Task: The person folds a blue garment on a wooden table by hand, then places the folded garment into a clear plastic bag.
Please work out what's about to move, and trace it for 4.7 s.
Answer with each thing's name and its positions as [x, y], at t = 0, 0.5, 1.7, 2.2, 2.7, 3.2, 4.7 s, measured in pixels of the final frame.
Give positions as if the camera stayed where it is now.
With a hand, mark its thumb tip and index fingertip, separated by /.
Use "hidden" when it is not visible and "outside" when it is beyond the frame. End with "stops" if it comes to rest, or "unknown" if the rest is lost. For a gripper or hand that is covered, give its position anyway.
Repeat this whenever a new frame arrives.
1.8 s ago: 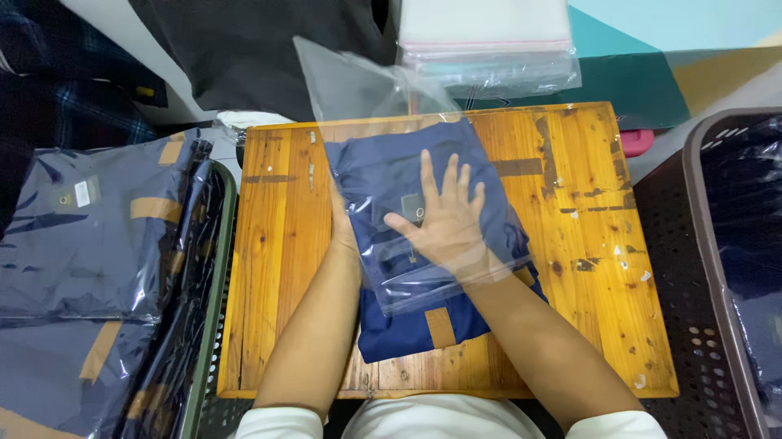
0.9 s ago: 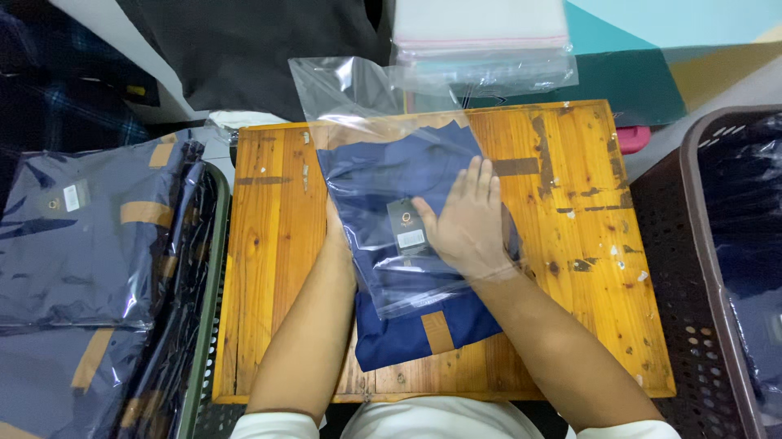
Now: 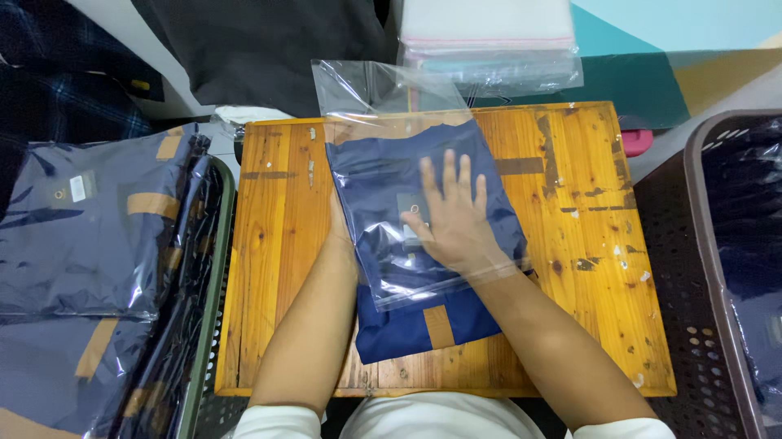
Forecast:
folded blue garment: [423, 239] [427, 245] [431, 245] [431, 218] [429, 215] [427, 206] [426, 187]
clear plastic bag: [413, 183] [423, 189] [424, 194] [429, 169] [424, 174] [424, 174] [425, 167]
left hand: [323, 150]/[378, 168] [321, 146]/[378, 174] [372, 278]/[351, 286] [368, 232]/[358, 220] [374, 295]/[358, 270] [399, 321]/[405, 278] [344, 189]/[360, 202]
right hand: [402, 212]/[427, 161] [406, 214]/[447, 167] [500, 247]/[514, 251] [501, 249]/[531, 215] [495, 289]/[513, 278] [410, 329]/[401, 282] [442, 280]/[430, 246]

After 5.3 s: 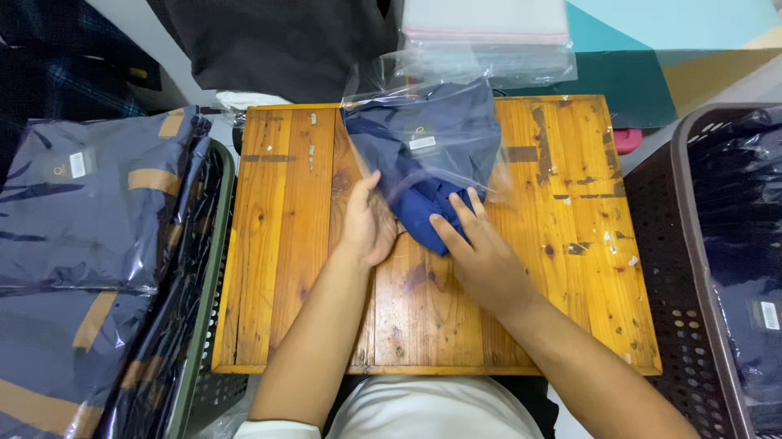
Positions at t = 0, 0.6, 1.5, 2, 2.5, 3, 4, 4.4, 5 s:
folded blue garment: [426, 162] [405, 172] [411, 165] [407, 154] [404, 154] [397, 158] [402, 172] [404, 171] [408, 169]
clear plastic bag: [425, 137] [406, 144] [412, 157] [422, 158] [419, 166] [410, 167] [408, 175] stops
left hand: [377, 174]/[406, 167] [370, 172]/[397, 169] [368, 190]/[427, 183] [363, 185]/[425, 178] [339, 209]/[396, 216] [353, 206]/[378, 214] [353, 205]/[358, 215] [360, 214]/[341, 209] [353, 213]/[337, 205]
right hand: [459, 237]/[432, 218] [463, 248]/[434, 234] [456, 239]/[422, 216] [428, 222]/[412, 198] [409, 234]/[407, 205] [395, 235]/[402, 198] [443, 267]/[468, 224] [424, 273]/[446, 222] [399, 299]/[426, 227]

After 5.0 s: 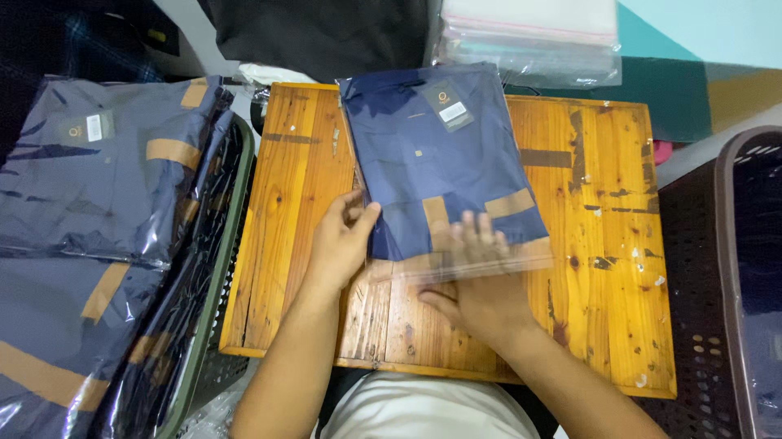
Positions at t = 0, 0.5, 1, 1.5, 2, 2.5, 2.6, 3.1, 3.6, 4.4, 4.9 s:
folded blue garment: [440, 165] [438, 164] [437, 160] [435, 160] [442, 170] [446, 176] [445, 175] [442, 173] [451, 177] [445, 173] [445, 171]
left hand: [378, 205]/[360, 194] [369, 205]/[356, 193] [374, 191]/[360, 163] [436, 214]/[401, 156] [431, 243]/[403, 168] [448, 123]/[418, 91] [451, 128]/[418, 93] [450, 130]/[419, 101] [399, 122]/[396, 110] [429, 207]/[398, 157] [418, 321]/[434, 244]
right hand: [417, 297]/[454, 226] [367, 314]/[381, 213] [427, 357]/[420, 289] [454, 202]/[471, 151] [478, 213]/[520, 174] [453, 122]/[479, 87] [452, 127]/[480, 89] [450, 129]/[472, 101] [524, 105]/[524, 89] [455, 208]/[469, 163] [474, 322]/[465, 240]

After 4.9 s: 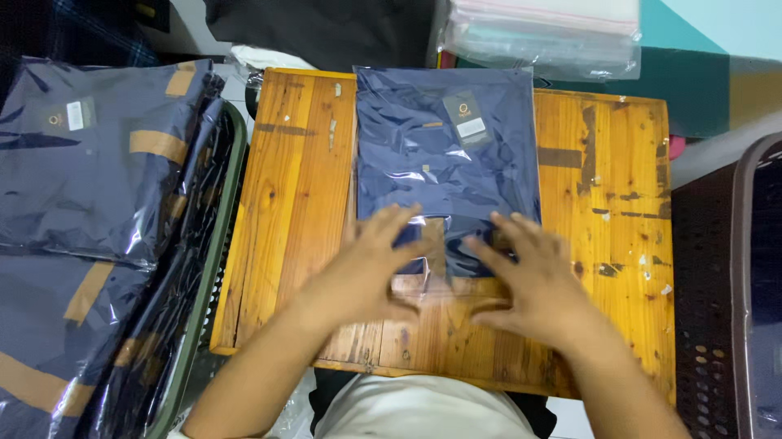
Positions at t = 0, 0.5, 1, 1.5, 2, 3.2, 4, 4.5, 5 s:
folded blue garment: [447, 171] [449, 175] [449, 172] [452, 150] [451, 152] [456, 215] [453, 217] [446, 200] [441, 197]
clear plastic bag: [447, 180] [450, 181] [449, 177] [452, 154] [450, 155] [462, 216] [459, 218] [453, 200] [446, 197]
left hand: [414, 329]/[433, 248] [415, 270]/[427, 250] [418, 285]/[433, 244] [393, 243]/[381, 198] [383, 225]/[381, 194] [378, 200]/[346, 177] [502, 162]/[499, 122] [493, 133]/[480, 109] [542, 199]/[550, 190]
right hand: [472, 327]/[466, 244] [463, 303]/[475, 238] [481, 275]/[473, 229] [468, 245]/[472, 204] [434, 233]/[433, 185] [548, 206]/[554, 228] [572, 180]/[577, 179] [570, 179]/[597, 137] [555, 209]/[556, 209]

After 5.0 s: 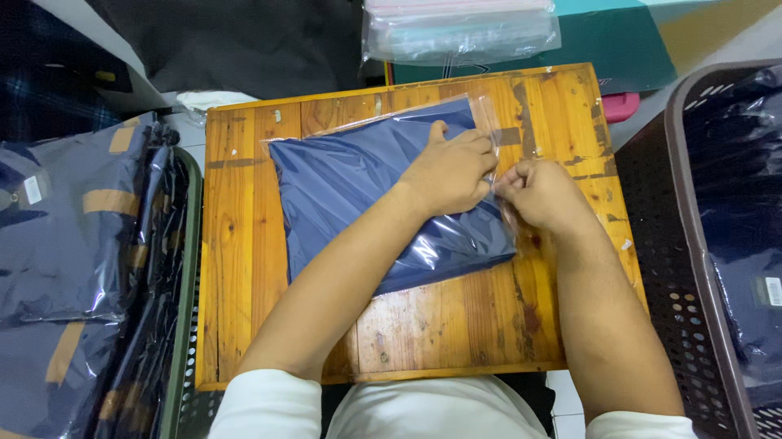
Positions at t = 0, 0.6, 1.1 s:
left hand: [483, 181]/[491, 171] [496, 175]/[488, 173] [499, 179]/[476, 170]
right hand: [503, 188]/[506, 188] [484, 219]/[503, 198] [472, 213]/[477, 213]

